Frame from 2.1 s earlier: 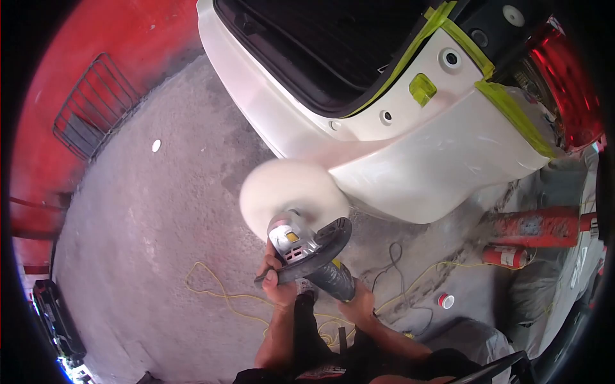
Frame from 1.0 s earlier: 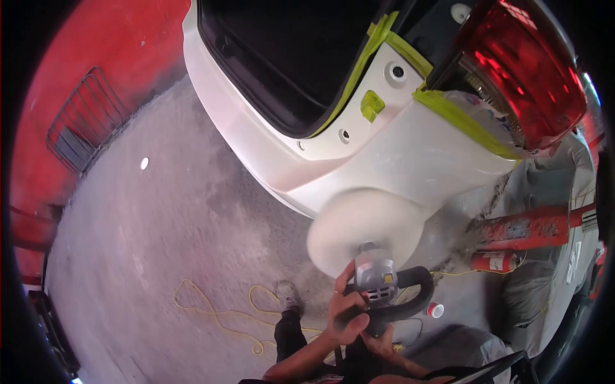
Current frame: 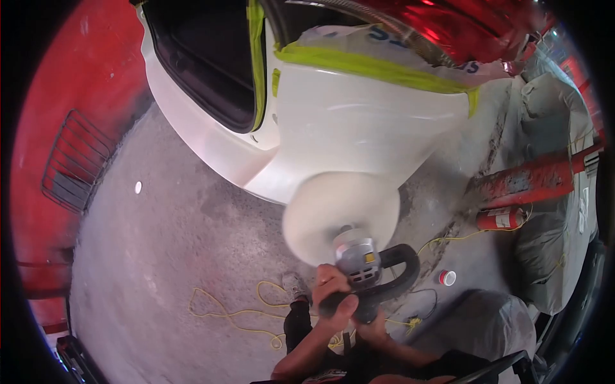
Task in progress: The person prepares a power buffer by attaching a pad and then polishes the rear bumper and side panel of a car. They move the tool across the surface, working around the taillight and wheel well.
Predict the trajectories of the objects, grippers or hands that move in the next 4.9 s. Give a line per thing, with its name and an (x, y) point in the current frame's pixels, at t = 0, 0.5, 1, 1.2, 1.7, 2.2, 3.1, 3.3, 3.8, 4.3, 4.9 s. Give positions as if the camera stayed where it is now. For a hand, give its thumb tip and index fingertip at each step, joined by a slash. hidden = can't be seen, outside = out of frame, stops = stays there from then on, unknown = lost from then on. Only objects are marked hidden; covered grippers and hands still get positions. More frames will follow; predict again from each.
power buffer with white pad: (357, 256) (323, 233) (316, 227) (315, 224) (432, 229) (379, 226) (401, 223) (422, 210) (419, 206) (341, 240) (271, 229)
left hand: (352, 300)/(343, 295) (307, 299)/(314, 290) (283, 300)/(292, 290) (279, 313)/(290, 297) (437, 315)/(418, 310) (369, 335)/(353, 316) (472, 320)/(444, 303) (500, 282)/(481, 276) (504, 265)/(495, 257) (370, 356)/(367, 333) (221, 334)/(251, 320)
right hand: (349, 315)/(359, 299) (365, 295)/(377, 274) (358, 293)/(373, 270) (356, 288)/(370, 268) (362, 307)/(372, 292) (352, 311)/(361, 295) (387, 311)/(393, 285) (392, 307)/(394, 284) (387, 306)/(385, 287) (376, 305)/(386, 284) (370, 298)/(381, 267)

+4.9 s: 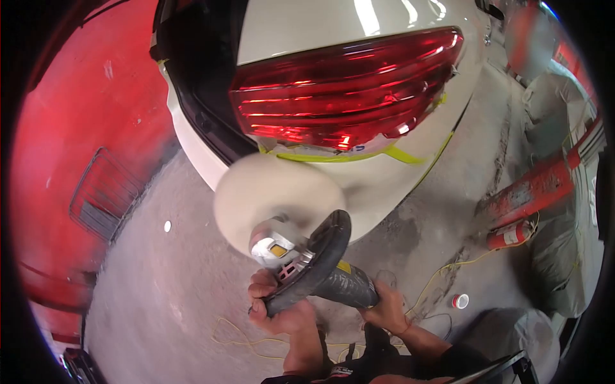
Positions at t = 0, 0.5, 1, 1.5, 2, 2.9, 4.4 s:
power buffer with white pad: (286, 252) (348, 258) (367, 250) (315, 254) (346, 255) (407, 236) (390, 244)
left hand: (254, 304)/(272, 297) (375, 308)/(369, 298) (389, 304)/(394, 281) (289, 306)/(306, 282) (345, 312)/(357, 289) (449, 261)/(446, 253) (434, 287)/(432, 264)
right hand: (360, 304)/(366, 280) (368, 322)/(374, 301) (376, 320)/(383, 304) (332, 332)/(348, 317) (335, 334)/(348, 316) (354, 318)/(357, 315) (354, 320)/(359, 309)

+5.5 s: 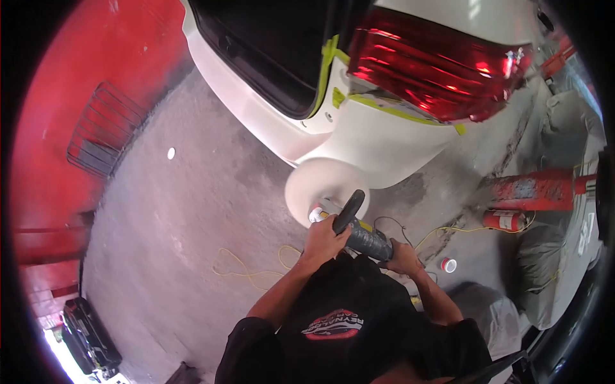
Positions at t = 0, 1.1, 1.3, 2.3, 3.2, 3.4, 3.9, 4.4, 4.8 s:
power buffer with white pad: (334, 215) (362, 205) (359, 209) (347, 194) (346, 184) (350, 195) (352, 206) (348, 208) (344, 212)
left hand: (352, 223)/(342, 224) (381, 220)/(373, 215) (378, 225)/(371, 220) (356, 212)/(349, 211) (365, 216)/(357, 214) (363, 224)/(357, 218) (370, 212)/(361, 216) (363, 207)/(352, 209) (354, 213)/(346, 215)
right hand: (381, 262)/(389, 245) (418, 258)/(422, 242) (417, 262)/(419, 246) (416, 239)/(420, 223) (432, 244)/(437, 222) (432, 247)/(435, 226) (424, 245)/(426, 231) (416, 243)/(416, 230) (408, 246)/(406, 235)

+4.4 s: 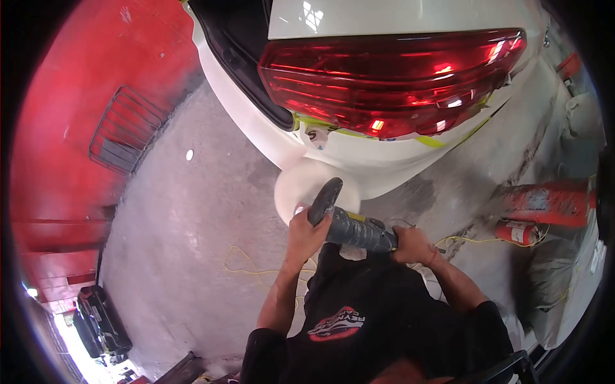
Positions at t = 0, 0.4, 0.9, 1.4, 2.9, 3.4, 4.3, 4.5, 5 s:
power buffer with white pad: (321, 213) (322, 217) (330, 208) (335, 211) (347, 221) (335, 220) (328, 213) (333, 205) (336, 199)
left hand: (329, 213)/(321, 215) (327, 218)/(322, 220) (332, 219)/(329, 223) (345, 232)/(342, 230) (371, 217)/(361, 222) (350, 222)/(343, 224) (352, 225)/(342, 221) (372, 214)/(357, 210) (378, 212)/(362, 209)
right hand: (394, 253)/(397, 239) (388, 255)/(389, 243) (409, 248)/(409, 234) (430, 237)/(427, 216) (420, 243)/(416, 231) (401, 246)/(398, 234) (376, 265)/(378, 250) (377, 268)/(379, 252) (379, 266)/(382, 254)

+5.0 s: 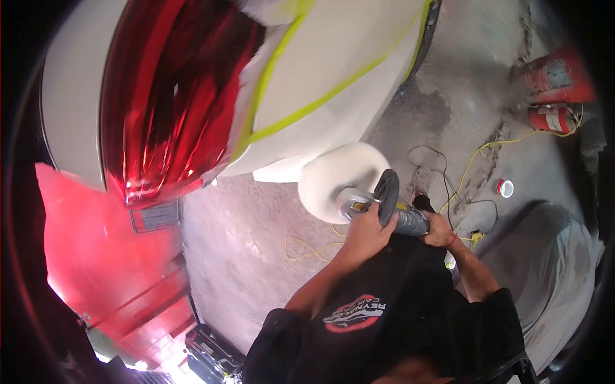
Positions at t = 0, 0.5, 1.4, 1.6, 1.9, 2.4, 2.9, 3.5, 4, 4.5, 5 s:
power buffer with white pad: (360, 201) (359, 208) (358, 208) (356, 206) (353, 212) (351, 212) (351, 207) (346, 211) (337, 220) (359, 216) (372, 225)
left hand: (395, 215)/(382, 212) (375, 219)/(368, 219) (359, 217)/(357, 216) (361, 220)/(357, 218) (359, 220)/(355, 219) (357, 221)/(352, 220) (361, 221)/(356, 221) (352, 231)/(349, 229) (351, 258)/(346, 251) (369, 241)/(365, 237) (393, 257)/(384, 251)
right hand: (419, 235)/(419, 221) (416, 225)/(417, 211) (414, 227)/(421, 211) (410, 228)/(418, 213) (416, 231)/(421, 217) (408, 231)/(416, 214) (410, 231)/(415, 215) (419, 230)/(422, 212) (427, 232)/(422, 213) (440, 234)/(439, 215) (454, 237)/(453, 215)

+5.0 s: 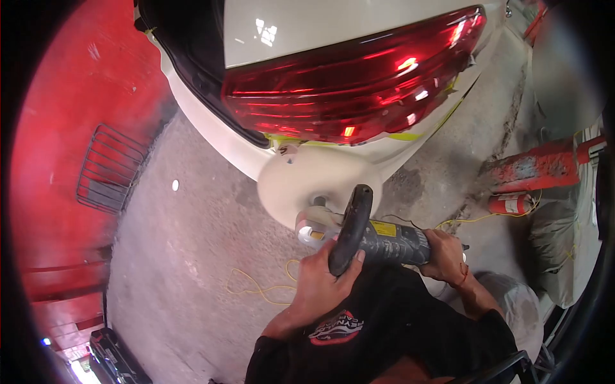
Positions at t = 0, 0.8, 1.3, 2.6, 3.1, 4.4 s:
power buffer with white pad: (333, 226) (383, 217) (405, 203) (359, 228) (345, 222) (309, 226)
left hand: (360, 253)/(347, 248) (450, 241)/(423, 229) (473, 228)/(448, 223) (397, 236)/(378, 234) (376, 241)/(362, 239) (326, 222)/(317, 225)
right hand: (422, 263)/(422, 237) (438, 258)/(439, 238) (447, 258)/(443, 239) (419, 253)/(415, 238) (418, 248)/(416, 230) (379, 259)/(381, 245)

